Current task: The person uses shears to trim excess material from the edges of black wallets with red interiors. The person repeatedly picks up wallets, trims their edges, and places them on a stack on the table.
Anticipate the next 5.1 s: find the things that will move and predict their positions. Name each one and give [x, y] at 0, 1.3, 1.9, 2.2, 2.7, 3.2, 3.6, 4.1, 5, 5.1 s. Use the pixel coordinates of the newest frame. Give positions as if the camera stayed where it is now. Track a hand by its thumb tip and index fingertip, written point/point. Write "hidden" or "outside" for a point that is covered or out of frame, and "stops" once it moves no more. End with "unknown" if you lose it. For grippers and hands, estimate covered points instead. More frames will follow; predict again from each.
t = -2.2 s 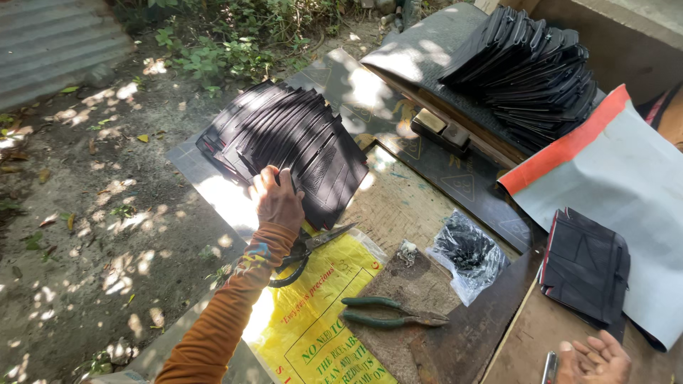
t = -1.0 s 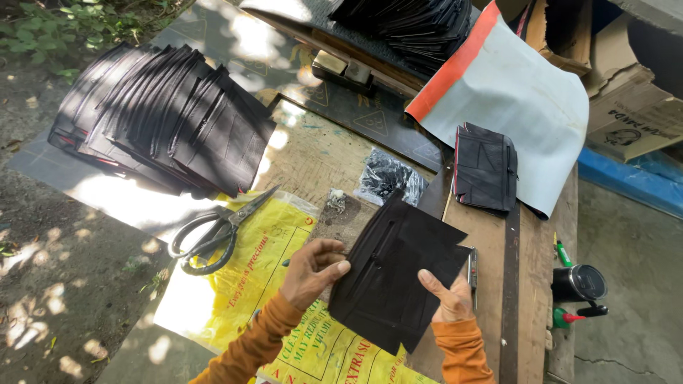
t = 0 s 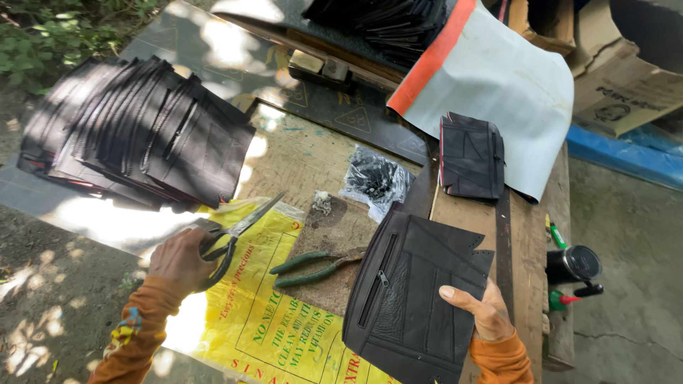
black wallet with red lining: [416, 293] [417, 295] [422, 289] [427, 264] [431, 209] [435, 198] [476, 192] [472, 194] [466, 204] [461, 202]
large black-handled shears: [229, 235] [316, 236] [299, 222] [320, 205] [361, 184] [370, 196] [329, 248] [336, 252] [298, 252] [295, 248]
left hand: [216, 257]/[211, 242] [279, 260]/[298, 223] [311, 248]/[303, 241] [332, 221]/[338, 224] [386, 216]/[372, 200] [381, 223]/[374, 202] [297, 264]/[306, 232] [298, 267]/[316, 234] [274, 266]/[277, 241] [288, 253]/[289, 236]
right hand: [451, 294]/[457, 272] [450, 301]/[467, 268] [454, 294]/[465, 262] [437, 303]/[440, 278] [474, 262]/[435, 248] [437, 242]/[438, 227] [466, 232]/[464, 221] [464, 235]/[461, 228] [461, 234]/[459, 222] [458, 234]/[449, 228]

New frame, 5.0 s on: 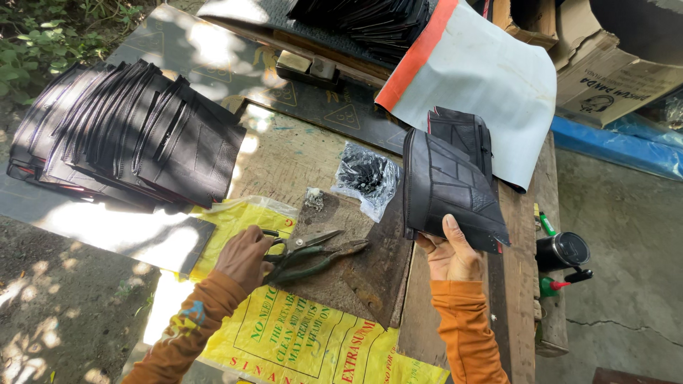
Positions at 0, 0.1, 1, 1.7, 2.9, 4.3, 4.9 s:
black wallet with red lining: [454, 192] [449, 191] [410, 172] [399, 224] [394, 205] [388, 193] [386, 194]
large black-handled shears: [290, 247] [287, 243] [270, 248] [270, 248] [270, 248] [246, 283] [255, 284]
left hand: [267, 263]/[270, 237] [280, 249]/[281, 232] [360, 166]/[364, 150] [376, 221]/[387, 206] [334, 271]/[341, 261] [211, 302]/[231, 267] [219, 304]/[241, 268]
right hand: [449, 222]/[447, 210] [447, 223]/[438, 217] [434, 221]/[445, 201] [414, 223]/[429, 198] [442, 236]/[437, 230] [360, 242]/[358, 233] [356, 241]/[353, 235]

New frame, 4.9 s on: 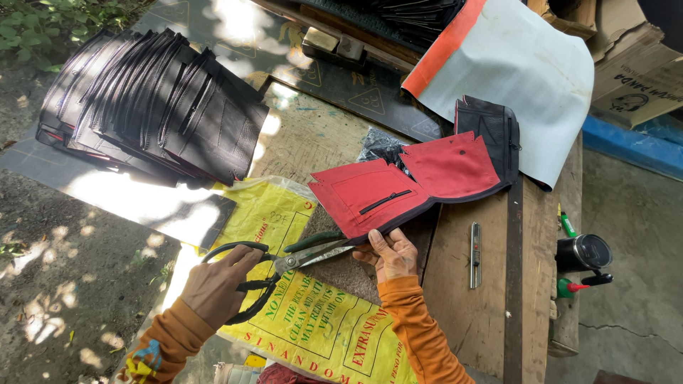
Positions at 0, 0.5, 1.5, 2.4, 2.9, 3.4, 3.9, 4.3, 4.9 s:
black wallet with red lining: [409, 186] [406, 186] [383, 250] [367, 277] stops
large black-handled shears: [277, 267] [283, 266] [271, 251] [357, 202] [356, 203] [349, 200] [353, 200] [353, 202] [343, 200]
left hand: [235, 284]/[259, 251] [242, 285]/[265, 254] [282, 281]/[280, 270] [315, 224]/[337, 187] [316, 224]/[337, 188] [308, 221]/[329, 184] [311, 220]/[334, 185] [311, 221]/[333, 189] [307, 216]/[324, 185]
right hand: [375, 231]/[372, 225] [372, 233]/[369, 226] [485, 211]/[479, 207] [436, 207]/[428, 201] [432, 206]/[424, 200] [428, 204]/[421, 194] stops

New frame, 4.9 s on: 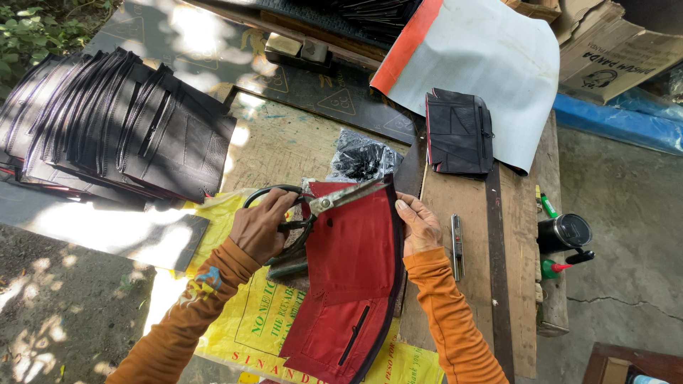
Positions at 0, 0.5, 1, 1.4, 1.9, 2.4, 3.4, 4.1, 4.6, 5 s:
black wallet with red lining: [349, 283] [349, 283] [347, 284] [345, 286] [351, 285] [352, 288] [329, 251] [304, 275] stops
large black-handled shears: [314, 209] [323, 209] [271, 200] [233, 214] [228, 217] stops
small black zipper slider: hidden hidden hidden hidden hidden hidden hidden hidden [370, 183] [367, 213]
left hand: [281, 227]/[295, 195] [285, 230]/[304, 195] [269, 224]/[261, 196] [236, 238]/[224, 223] [303, 358]/[284, 341] [263, 342]/[294, 319] [323, 214]/[315, 182] [335, 226]/[338, 221] [350, 228]/[348, 221] [359, 221]/[359, 220]
right hand: [401, 204]/[394, 195] [400, 205]/[393, 195] [399, 204]/[393, 196] [381, 228]/[381, 215] [391, 229]/[393, 218] [401, 233]/[403, 216] [369, 244]/[370, 229] [380, 182]/[373, 176] [369, 184]/[368, 177] [383, 208]/[377, 202]

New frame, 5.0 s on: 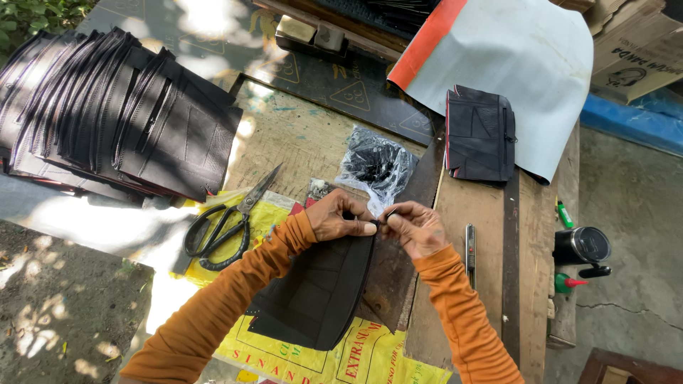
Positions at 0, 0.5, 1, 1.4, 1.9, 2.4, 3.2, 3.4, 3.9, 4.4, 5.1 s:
black wallet with red lining: [315, 283] [318, 283] [318, 284] [317, 285] [306, 233] [328, 298] [367, 310] [368, 315] [367, 318] stops
small black zipper slider: [381, 222] [384, 224] [384, 225] [384, 225] [319, 168] [366, 203] [403, 230] [405, 234] [404, 239] [405, 251] [402, 249]
left hand: [373, 231]/[373, 229] [377, 230]/[378, 232] [379, 231]/[375, 232] [378, 232]/[375, 232] [293, 177]/[300, 171] [242, 143]/[258, 142] [396, 240]/[395, 239] [395, 246]/[395, 245] [395, 255]/[391, 254] [399, 259]/[401, 254] [393, 255]/[395, 251]
right hand: [399, 218]/[393, 211] [395, 223]/[390, 217] [393, 225]/[389, 219] [392, 227]/[389, 215] [372, 255]/[366, 240] [445, 239]/[446, 221] [418, 250]/[417, 225] [416, 258]/[422, 222] [413, 260]/[418, 220] [414, 259]/[413, 241] [412, 256]/[410, 242]

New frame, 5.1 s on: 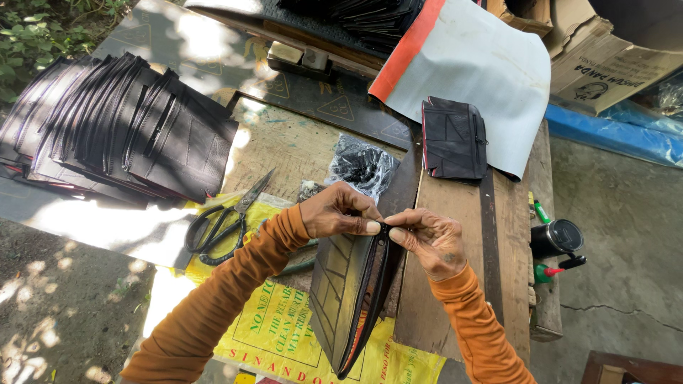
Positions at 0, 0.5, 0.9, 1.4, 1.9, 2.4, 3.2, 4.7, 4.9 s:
black wallet with red lining: [352, 293] [352, 294] [352, 293] [356, 295] [364, 297] [369, 297] [375, 290] [365, 211] [372, 228]
small black zipper slider: [384, 228] [384, 227] [384, 227] [384, 226] [386, 226] [386, 226] [392, 217] [371, 267] hidden
left hand: [376, 232]/[378, 231] [376, 231]/[377, 232] [377, 228]/[378, 229] [381, 223]/[377, 228] [382, 222]/[379, 228] [382, 219]/[379, 227] [389, 211]/[392, 214] [364, 121]/[363, 133] [384, 144]/[371, 158]
right hand: [393, 235]/[391, 223] [392, 237]/[391, 225] [392, 233]/[392, 223] [393, 227]/[395, 220] [394, 224]/[397, 219] [394, 222]/[396, 222] [398, 220]/[401, 215] [376, 264]/[383, 263] [406, 238]/[403, 242]

